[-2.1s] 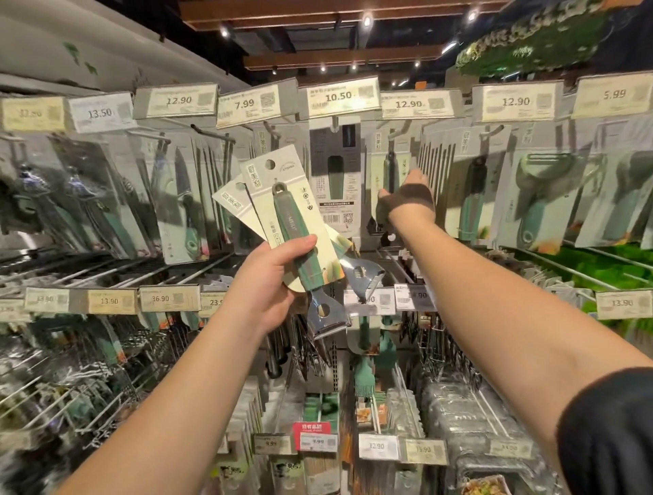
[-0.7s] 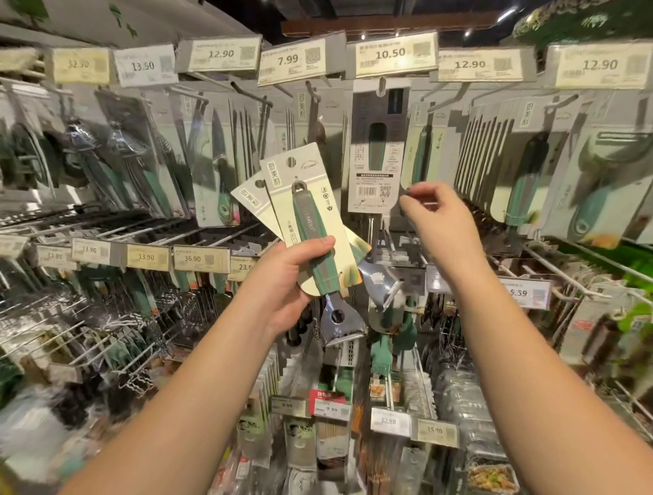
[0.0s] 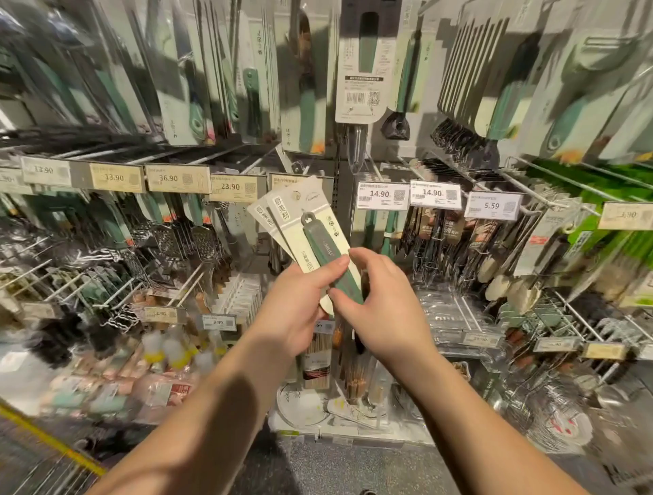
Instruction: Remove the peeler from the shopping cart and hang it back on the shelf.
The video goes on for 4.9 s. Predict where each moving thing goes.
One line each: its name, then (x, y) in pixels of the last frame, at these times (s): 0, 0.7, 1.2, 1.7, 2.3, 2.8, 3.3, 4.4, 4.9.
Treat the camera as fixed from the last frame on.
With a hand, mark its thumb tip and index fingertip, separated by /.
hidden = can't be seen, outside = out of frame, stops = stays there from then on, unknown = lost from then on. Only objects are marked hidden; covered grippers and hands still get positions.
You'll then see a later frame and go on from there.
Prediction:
green-handled carded peeler: (326, 255) (392, 205) (458, 105) (454, 67) (435, 71) (419, 72) (413, 71) (430, 44) hidden
green-handled carded peeler: (281, 227) (315, 231) (347, 149) (361, 133) (352, 132) (350, 129) (345, 132) (395, 159) (455, 114)
left hand: (344, 260)/(348, 249) (319, 223)/(326, 218) (352, 133)/(357, 134) (363, 114)/(371, 120) (354, 113)/(365, 118) (352, 112)/(364, 120) (349, 115)/(360, 122) (400, 150)/(406, 151) (461, 103)/(445, 112)
right hand: (331, 288)/(346, 246) (393, 232)/(408, 208) (436, 135)/(480, 103) (443, 91)/(482, 61) (422, 101)/(436, 101) (406, 95)/(429, 86) (404, 95)/(422, 80) (422, 173)/(421, 171) (450, 150)/(472, 126)

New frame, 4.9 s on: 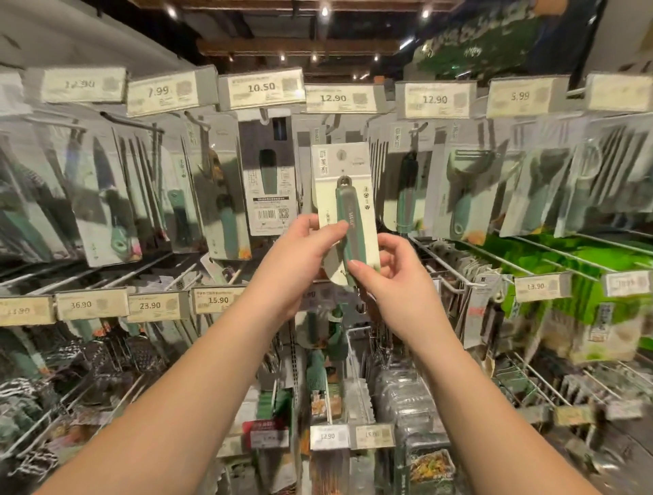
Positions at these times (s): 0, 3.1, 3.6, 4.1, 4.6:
green-handled carded peeler: (349, 227) (342, 193) hidden hidden hidden
left hand: (348, 221)/(342, 225) (337, 211)/(335, 216) outside outside outside
right hand: (350, 259)/(369, 233) (343, 233)/(354, 223) outside outside outside

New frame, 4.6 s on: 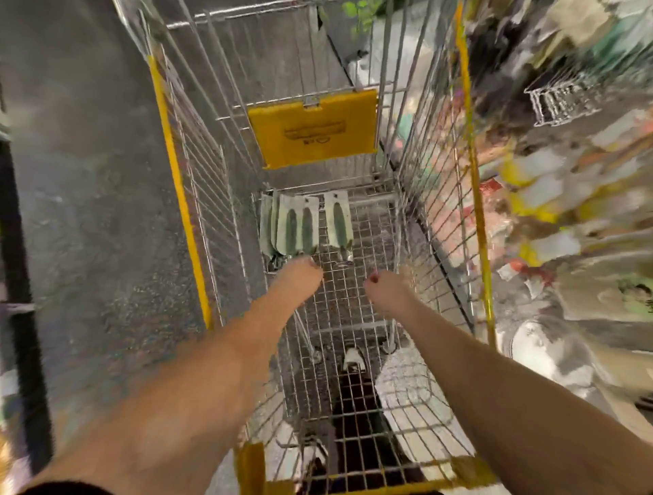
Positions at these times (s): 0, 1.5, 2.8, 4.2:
green-handled carded peeler: (340, 226) (329, 235) outside hidden
green-handled carded peeler: (307, 230) (314, 243) (408, 474) hidden
green-handled carded peeler: (291, 232) (304, 241) (348, 487) hidden
left hand: (316, 269)/(314, 276) (309, 250)/(309, 258) outside/(388, 482) unknown
right hand: (367, 283)/(368, 288) (315, 236)/(333, 241) outside/(456, 467) unknown

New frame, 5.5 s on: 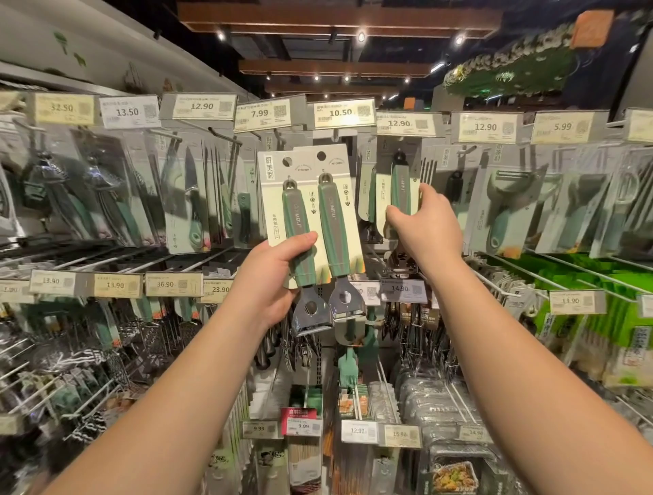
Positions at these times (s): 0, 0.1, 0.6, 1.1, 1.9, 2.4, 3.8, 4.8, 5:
green-handled carded peeler: (401, 194) (399, 195) (387, 189) (381, 186) (388, 195) (388, 195) hidden hidden hidden
green-handled carded peeler: (334, 233) (333, 233) (336, 231) (333, 228) (359, 267) (396, 287) (386, 192) (394, 196) (394, 196)
green-handled carded peeler: (298, 240) (297, 239) (300, 238) (293, 237) (319, 275) (357, 294) (333, 246) (338, 251) (374, 244)
left hand: (319, 236)/(317, 236) (318, 236)/(316, 236) (318, 235)/(317, 234) (310, 234)/(310, 238) (336, 277)/(337, 275) (372, 298)/(372, 291) (349, 241)/(345, 237) (352, 248)/(345, 237) (389, 246)/(379, 231)
right hand: (392, 207)/(411, 188) (393, 207)/(417, 185) (382, 209)/(404, 199) (374, 205)/(394, 191) (343, 286)/(361, 255) (374, 306)/(393, 270) (378, 213)/(404, 194) (379, 230)/(377, 231) (393, 261)/(384, 266)

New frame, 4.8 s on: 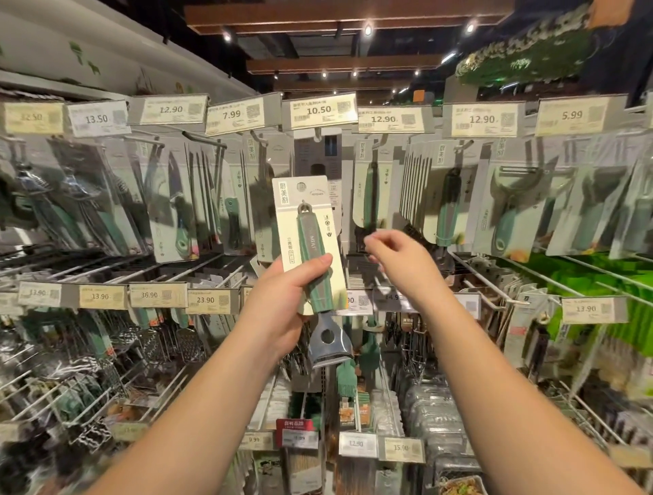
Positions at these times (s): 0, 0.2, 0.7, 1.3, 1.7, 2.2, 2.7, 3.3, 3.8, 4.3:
green-handled carded peeler: (314, 263) (354, 254) (392, 217) (381, 203) (378, 194) stops
left hand: (332, 259)/(327, 246) (374, 255)/(365, 238) (405, 216)/(390, 214) (383, 207)/(364, 201) (370, 195)/(377, 199) (368, 184)/(360, 203) (304, 308)/(312, 309) outside outside outside
right hand: (367, 236)/(367, 236) (381, 271)/(371, 275) (412, 220)/(403, 224) (400, 210)/(401, 205) (395, 206)/(395, 208) (391, 213)/(394, 208) (354, 313)/(350, 306) outside outside outside

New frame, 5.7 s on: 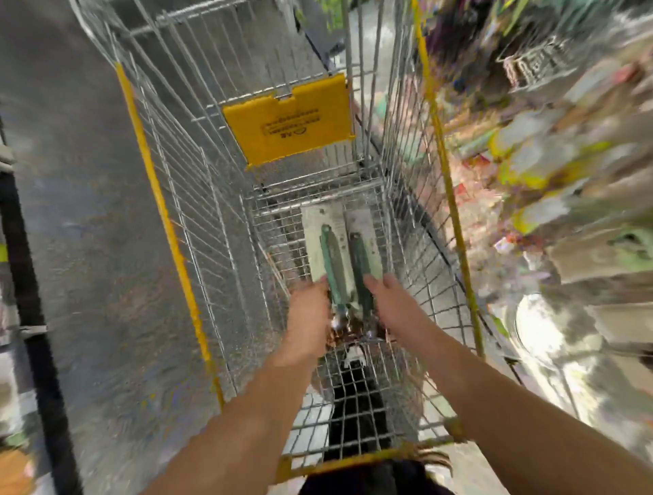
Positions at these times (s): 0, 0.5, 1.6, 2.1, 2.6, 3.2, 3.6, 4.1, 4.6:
green-handled carded peeler: (361, 270) outside hidden hidden hidden hidden hidden hidden hidden
green-handled carded peeler: (333, 267) outside hidden hidden hidden hidden hidden hidden hidden
left hand: (324, 283)/(331, 288) outside unknown
right hand: (367, 275)/(369, 277) outside unknown

